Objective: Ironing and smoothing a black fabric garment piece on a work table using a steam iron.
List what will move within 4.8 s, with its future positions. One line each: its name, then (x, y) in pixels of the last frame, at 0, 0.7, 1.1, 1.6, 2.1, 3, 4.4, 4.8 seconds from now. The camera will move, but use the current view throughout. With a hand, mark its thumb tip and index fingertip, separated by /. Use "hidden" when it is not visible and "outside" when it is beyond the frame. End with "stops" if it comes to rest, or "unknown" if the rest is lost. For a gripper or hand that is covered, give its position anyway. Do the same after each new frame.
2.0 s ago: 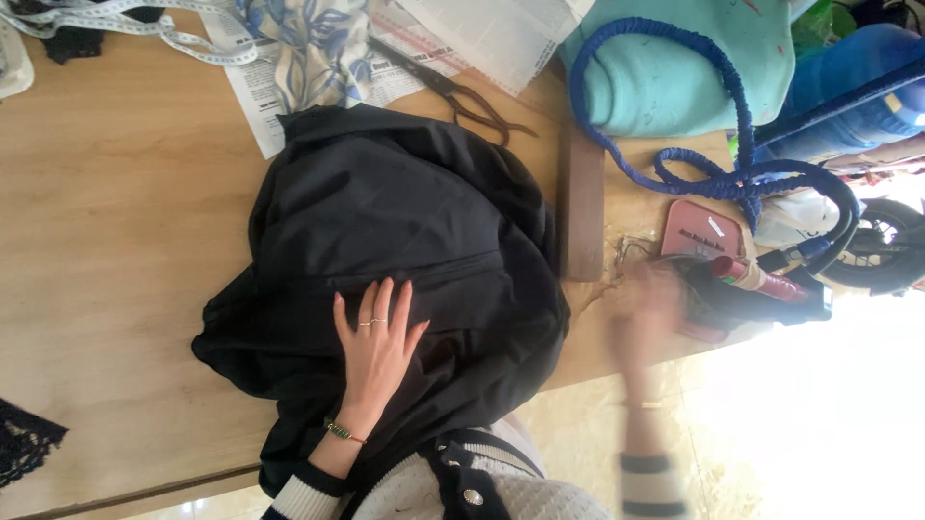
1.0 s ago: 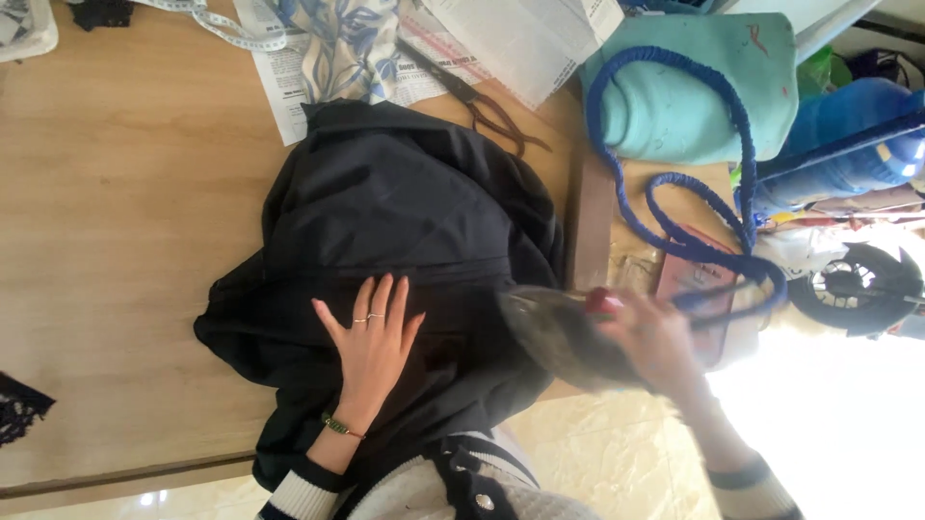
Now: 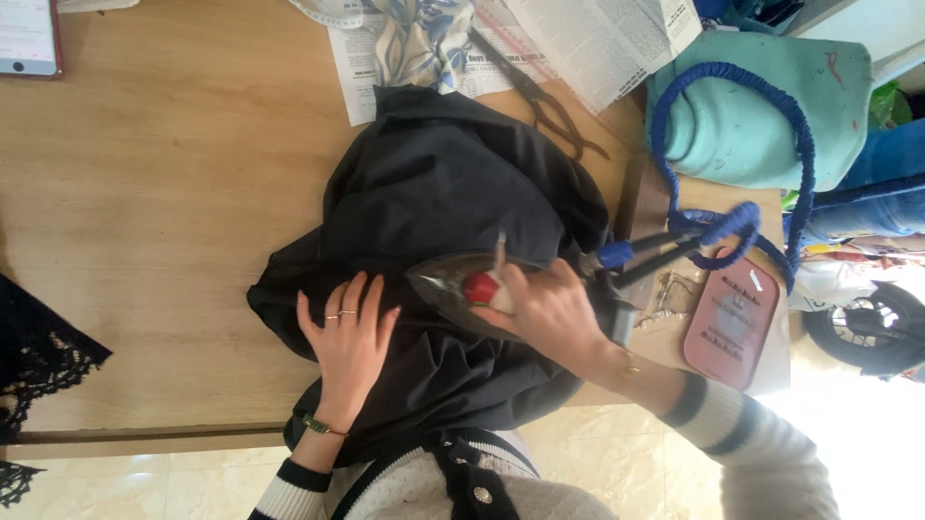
steam iron with red handle: (499, 296) (583, 342) (565, 305) (561, 326) (717, 379) (754, 348) stops
black fabric garment: (431, 267) (431, 267) (431, 267) (431, 267) (431, 267) (441, 272) (454, 278) (457, 277)
left hand: (401, 307)/(382, 279) (434, 314)/(423, 274) (422, 316)/(414, 276) (426, 312)/(413, 277) (505, 323)/(512, 279) (439, 317)/(452, 301) (353, 308)/(346, 267) (348, 277)/(328, 295)
right hand: (471, 311)/(504, 281) (567, 348)/(602, 320) (544, 314)/(576, 282) (555, 343)/(582, 320) (722, 379)/(736, 344) (576, 264)/(585, 241) (424, 146)/(429, 149) (424, 155)/(424, 167)

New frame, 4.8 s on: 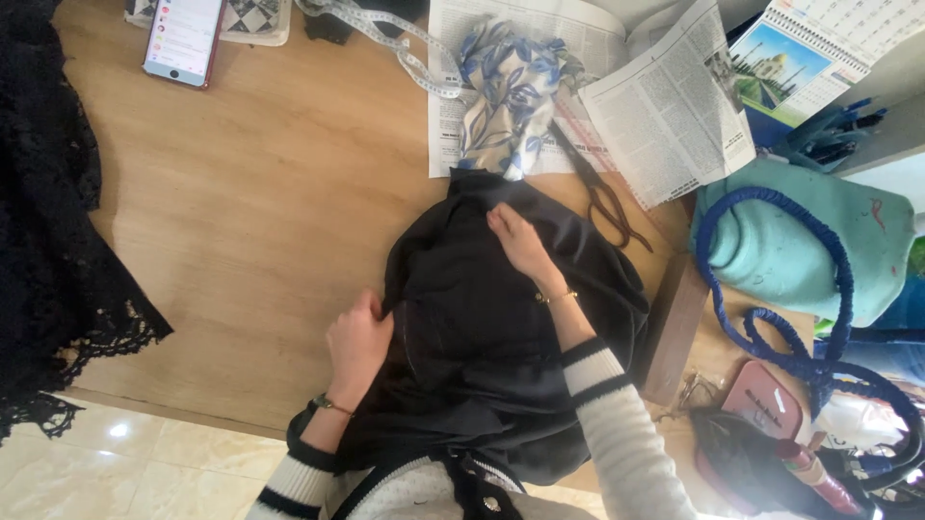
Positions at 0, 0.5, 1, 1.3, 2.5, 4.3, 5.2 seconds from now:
black fabric garment: (491, 329) (490, 339) (490, 339) (499, 344) (486, 327) (543, 327) (525, 347)
olive-brown pressing pad: hidden hidden hidden hidden (365, 323) hidden (443, 279)
left hand: (402, 307)/(379, 319) (404, 350)/(393, 331) (445, 363)/(434, 343) (467, 393)/(458, 371) (399, 278)/(390, 285) (504, 374)/(509, 326) (501, 384)/(508, 344)
right hand: (493, 213)/(490, 224) (480, 219)/(478, 230) (494, 227)/(490, 239) (496, 241)/(494, 246) (617, 327)/(633, 311) (551, 381)/(567, 343) (582, 400)/(600, 372)

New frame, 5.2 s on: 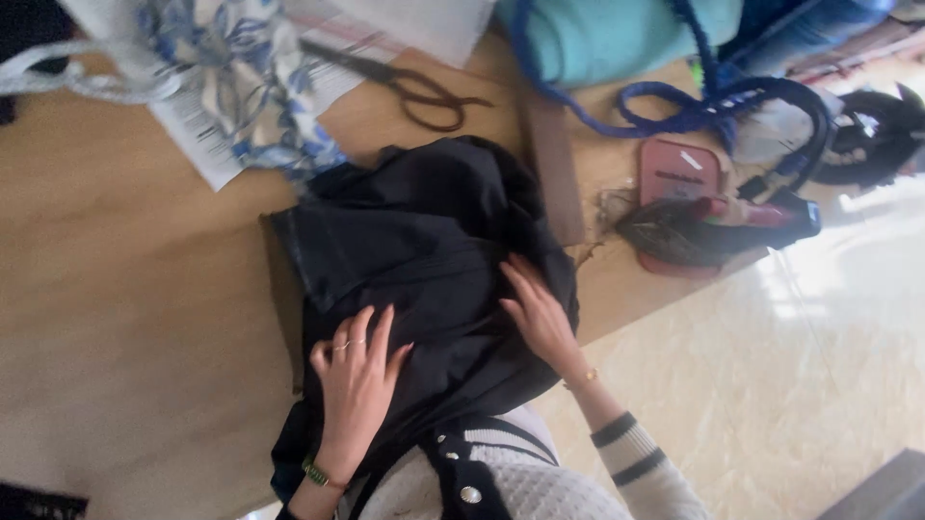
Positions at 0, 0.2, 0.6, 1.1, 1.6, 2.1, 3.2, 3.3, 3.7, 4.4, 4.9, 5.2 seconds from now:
steam iron with red handle: (711, 228) (711, 228) (704, 227) (713, 242) (563, 325) (481, 299) (494, 303) (497, 307) (556, 333) (712, 233) (695, 237) (695, 237)
left hand: (409, 347)/(389, 309) (429, 323)/(404, 282) (439, 322)/(413, 277) (431, 320)/(398, 283) (422, 321)/(400, 284) (393, 325)/(367, 288) (375, 329)/(346, 290) (386, 332)/(357, 293) (438, 334)/(423, 284) (435, 353)/(431, 300) (396, 374)/(381, 340) (392, 383)/(371, 348)
right hand: (503, 300)/(505, 264) (516, 302)/(514, 265) (713, 238)/(745, 195) (738, 219)/(727, 216) (564, 323)/(576, 271) (465, 304)/(493, 278) (486, 312)/(516, 288) (488, 319)/(517, 290) (556, 362)/(569, 307) (713, 227)/(743, 221) (544, 254)/(537, 219) (435, 263)/(425, 226)

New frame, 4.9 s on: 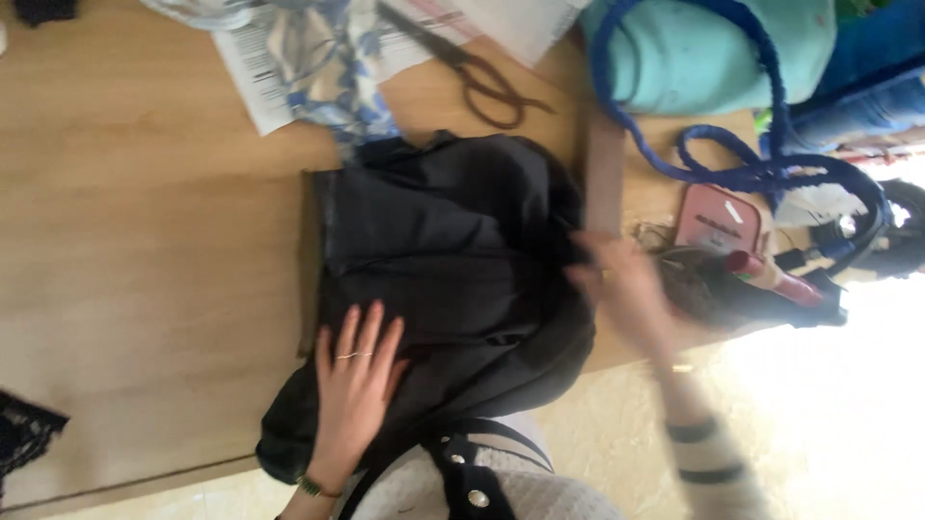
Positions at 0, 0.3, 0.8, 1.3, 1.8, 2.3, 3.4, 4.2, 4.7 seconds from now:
steam iron with red handle: (744, 289) (744, 289) (744, 289) (744, 289) (744, 289) (744, 289) (746, 281) (673, 319) (462, 302)
black fabric garment: (448, 286) (447, 290) (457, 289) (469, 291) (462, 291) (463, 287) (452, 296) stops
left hand: (406, 360)/(399, 323) (400, 368)/(387, 329) (405, 341)/(407, 335) (439, 323)/(441, 297) (418, 297)/(402, 262) (404, 325)/(393, 269) (405, 327)/(397, 274) (399, 331)/(393, 280) (391, 330)/(384, 282)
right hand: (576, 274)/(578, 237) (467, 259)/(465, 219) (538, 252)/(538, 263) (492, 275)/(495, 262) (448, 332)/(461, 295) (407, 316)/(414, 268) (719, 285)/(777, 261) (678, 313)/(696, 260) (467, 307)/(487, 273)

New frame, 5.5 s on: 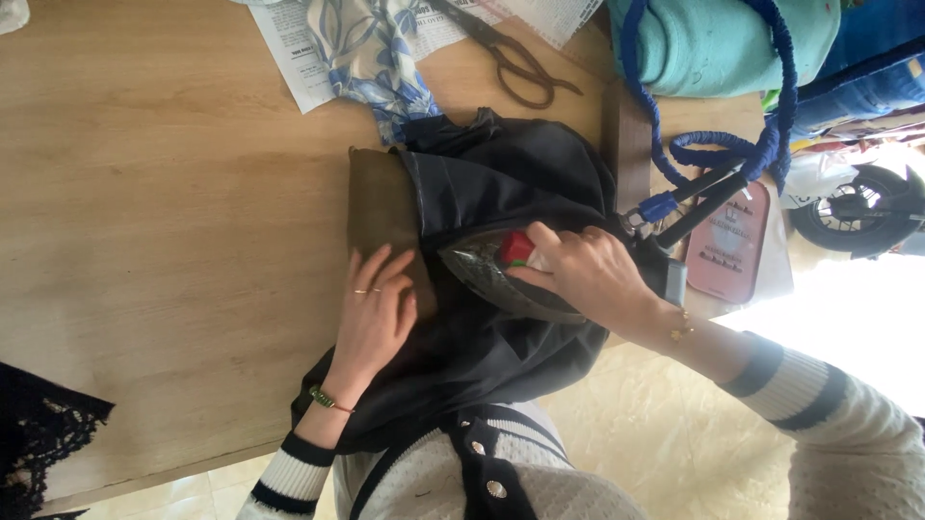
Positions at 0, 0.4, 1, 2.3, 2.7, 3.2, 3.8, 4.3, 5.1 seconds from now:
steam iron with red handle: (535, 270) (688, 310) (779, 251) (742, 269) stops
black fabric garment: (484, 282) (484, 282) (484, 282) (438, 209) (420, 277) (323, 1) (404, 154) (413, 165) (416, 197)
olive-brown pressing pad: (380, 217) (380, 217) (380, 217) (210, 185) (208, 265) outside (244, 340) (255, 332) (255, 332)
left hand: (416, 295)/(412, 283) (452, 307)/(446, 259) (431, 284)/(436, 259) (318, 267)/(271, 243) (244, 245)/(230, 219) outside/(42, 114) (304, 341)/(288, 318) (361, 324)/(354, 328) (367, 346)/(346, 331)
right hand: (515, 275)/(537, 242) (687, 289)/(679, 280) (785, 235)/(764, 229) outside (628, 135)/(614, 83) outside (635, 187)/(630, 166) (486, 219)/(488, 201) (554, 273)/(555, 274)

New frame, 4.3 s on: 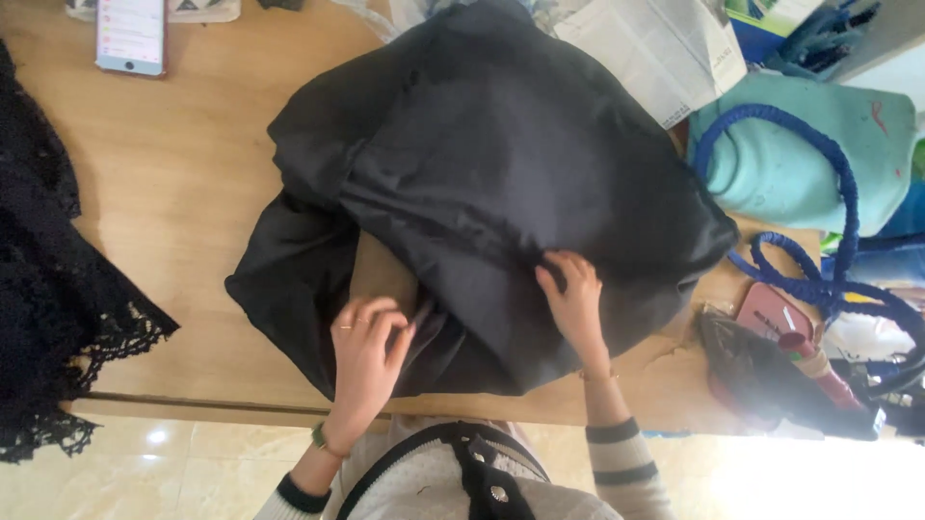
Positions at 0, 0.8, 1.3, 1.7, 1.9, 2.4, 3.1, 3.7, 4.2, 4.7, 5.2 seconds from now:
black fabric garment: (484, 209) (474, 238) (477, 292) (471, 292) (469, 285) (474, 289) (467, 308) (472, 291) (476, 292) (478, 295) (472, 290)
left hand: (409, 326)/(403, 328) (404, 350)/(389, 332) (353, 320)/(343, 317) (399, 297)/(364, 269) (387, 291)/(369, 281) (336, 266)/(329, 288) (360, 216)/(360, 230) (385, 236)/(369, 216) (462, 332)/(460, 313) (457, 340)/(448, 324) (462, 341)/(452, 322)
right hand: (540, 271)/(545, 257) (587, 341)/(587, 344) (565, 339)/(568, 325) (543, 293)/(539, 287) (564, 298)/(558, 301) (678, 354)/(700, 346) (524, 271)/(520, 264) (544, 282)/(551, 260) (477, 338)/(481, 315) (469, 344)/(472, 321) (543, 345)/(556, 334)

